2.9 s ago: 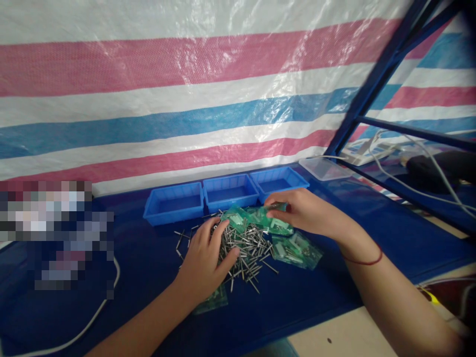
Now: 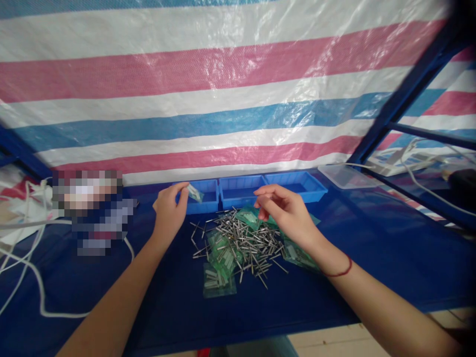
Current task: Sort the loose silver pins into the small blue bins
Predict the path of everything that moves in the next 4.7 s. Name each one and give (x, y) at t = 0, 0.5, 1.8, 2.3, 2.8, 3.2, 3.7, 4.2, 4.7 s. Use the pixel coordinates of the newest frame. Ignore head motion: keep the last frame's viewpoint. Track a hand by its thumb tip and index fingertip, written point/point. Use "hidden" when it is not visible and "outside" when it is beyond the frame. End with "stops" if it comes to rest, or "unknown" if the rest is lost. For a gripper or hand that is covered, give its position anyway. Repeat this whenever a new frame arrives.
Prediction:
small green plastic bag of pins: (249, 218) (250, 218) (238, 206) (238, 210) (192, 196) (190, 197) stops
small green plastic bag of pins: (265, 216) (265, 216) (265, 216) (265, 216) (265, 216) (265, 216) (263, 218) (259, 210) (242, 217)
left hand: (188, 190)/(189, 185) (210, 204)/(212, 201) (220, 207)/(229, 206) (228, 215)/(229, 210) (185, 196)/(185, 193) (205, 202)/(206, 202) (228, 224)/(232, 225) (234, 226)/(234, 214) (239, 227)/(234, 240)
right hand: (259, 198)/(255, 196) (256, 228)/(255, 225) (256, 202)/(255, 203) (251, 208)/(252, 201) (261, 201)/(258, 200) (271, 228)/(271, 218) (259, 221)/(259, 217) (268, 196)/(268, 200) (254, 204)/(254, 207)

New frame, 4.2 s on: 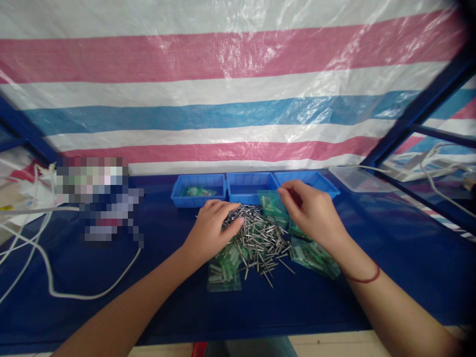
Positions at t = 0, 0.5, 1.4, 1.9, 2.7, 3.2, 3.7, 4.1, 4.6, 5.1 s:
small green plastic bag of pins: (272, 206) (255, 213) (247, 207) (245, 205) (199, 190) stops
small green plastic bag of pins: (228, 258) (228, 258) (228, 258) (228, 258) (228, 258) (228, 258) (228, 258) (221, 246) (240, 221) (243, 204)
left hand: (242, 221)/(242, 209) (247, 223)/(241, 236) (232, 205)/(236, 201) (234, 208)/(234, 196) (204, 188)/(204, 187) (218, 198)/(220, 201) (224, 203)/(228, 207) (224, 204)/(228, 209) (223, 199)/(234, 208) (232, 208)/(233, 217)
right hand: (280, 193)/(279, 197) (266, 200)/(264, 203) (264, 200)/(261, 205) (258, 211)/(260, 200) (257, 214)/(255, 214) (225, 283)/(223, 272) (223, 275)/(222, 272) (226, 263)/(229, 261) (251, 213)/(251, 218) (256, 204)/(256, 208)

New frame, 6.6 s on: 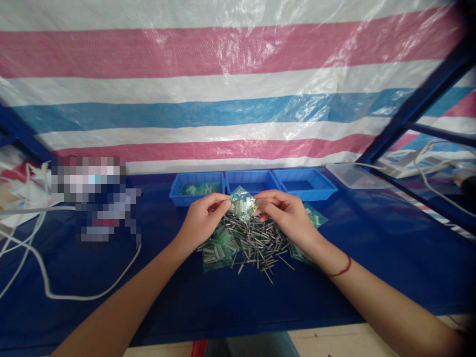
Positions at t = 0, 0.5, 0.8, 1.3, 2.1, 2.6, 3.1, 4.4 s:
small green plastic bag of pins: (242, 203) (198, 188) (198, 188) (198, 188) (198, 188) (198, 188) (198, 188) hidden
small green plastic bag of pins: (216, 258) (216, 258) (216, 258) (216, 252) (222, 250) (238, 213) (242, 202) (223, 184)
left hand: (227, 202)/(230, 200) (187, 184)/(186, 181) (207, 193)/(208, 196) (222, 200)/(224, 205) (226, 204)/(226, 211) (223, 195)/(232, 209) (232, 203)/(230, 208) (213, 190)/(212, 185)
right hand: (257, 202)/(255, 199) (255, 208)/(251, 204) (225, 281)/(220, 252) (231, 247)/(229, 248) (224, 265)/(228, 245) (246, 218)/(244, 218) (252, 206)/(253, 209) (262, 197)/(260, 191)

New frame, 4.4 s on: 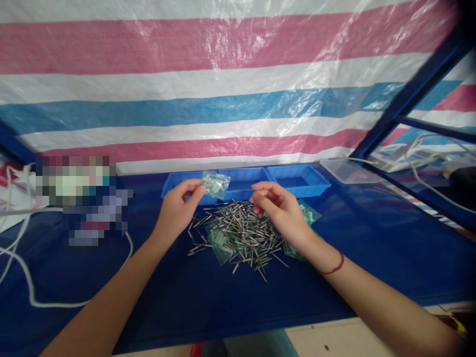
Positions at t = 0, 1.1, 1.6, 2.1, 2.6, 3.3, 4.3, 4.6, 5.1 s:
small green plastic bag of pins: (215, 183) (191, 188) (191, 188) (191, 188) (191, 188) (191, 188) hidden hidden hidden
small green plastic bag of pins: (222, 245) (222, 240) (222, 201) (231, 203) (233, 202) (235, 204) (192, 187) stops
small green plastic bag of pins: hidden hidden (217, 234) (217, 234) (217, 234) (217, 234) (217, 234) (218, 236) (215, 206)
left hand: (205, 190)/(204, 185) (217, 236)/(206, 241) (213, 197)/(206, 203) (225, 203)/(223, 209) (221, 196)/(222, 203) (227, 208)/(229, 207) (215, 226)/(207, 225) (215, 230)/(209, 232) (207, 205)/(203, 210)
right hand: (254, 196)/(253, 190) (237, 232)/(237, 240) (237, 218)/(237, 219) (247, 205)/(246, 214) (248, 206)/(249, 210) (247, 205)/(245, 201) (245, 214)/(237, 214) stops

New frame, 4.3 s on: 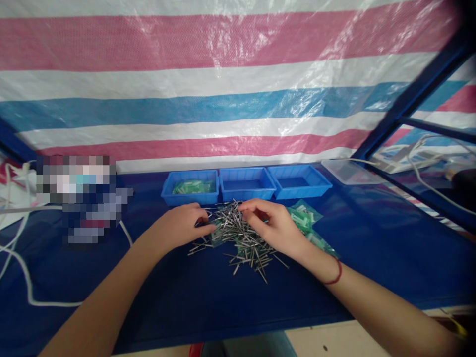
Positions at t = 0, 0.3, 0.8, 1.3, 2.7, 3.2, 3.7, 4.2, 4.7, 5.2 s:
small green plastic bag of pins: (218, 235) (218, 236) (215, 206) (233, 207) (201, 177) (179, 183) stops
left hand: (215, 226)/(208, 225) (216, 230)/(209, 232) (207, 205)/(203, 209) (221, 209)/(220, 213) (193, 182)/(193, 180) (168, 177)/(172, 175) (166, 177)/(172, 174) (214, 208)/(210, 215) (225, 213)/(222, 219) (227, 212)/(223, 220)
right hand: (245, 214)/(238, 214) (245, 217)/(237, 216) (244, 215)/(237, 213) (244, 210)/(243, 217) (254, 197)/(256, 188) (253, 199)/(255, 190) (251, 202)/(252, 191) (249, 202)/(252, 192) (243, 210)/(245, 199) (241, 211)/(242, 202)

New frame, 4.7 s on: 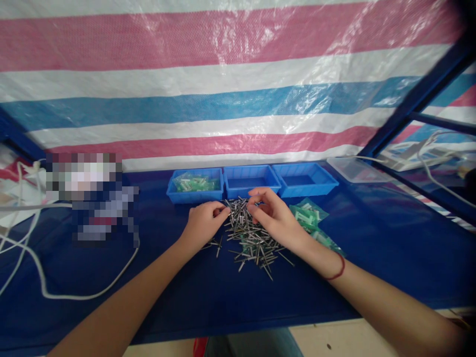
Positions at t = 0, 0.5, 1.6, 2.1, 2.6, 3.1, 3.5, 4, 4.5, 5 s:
small green plastic bag of pins: (251, 244) (251, 244) (237, 200) (240, 199) (244, 207) (246, 200) (246, 204) (243, 203) (197, 182) (208, 184)
left hand: (230, 210)/(227, 217) (231, 209)/(228, 217) (230, 202)/(229, 202) (230, 200)/(231, 200) (235, 210)/(234, 219) (234, 206)/(236, 210) (231, 202)/(237, 201) (231, 205)/(233, 204) (187, 179)/(186, 175) (207, 190)/(208, 186)
right hand: (249, 207)/(250, 197) (246, 209)/(247, 199) (250, 204)/(249, 190) (250, 203)/(253, 210) (257, 204)/(259, 211) (259, 196)/(260, 203) (257, 197)/(257, 197) (256, 201)/(257, 196) (270, 190)/(267, 188) (296, 213)/(299, 210)

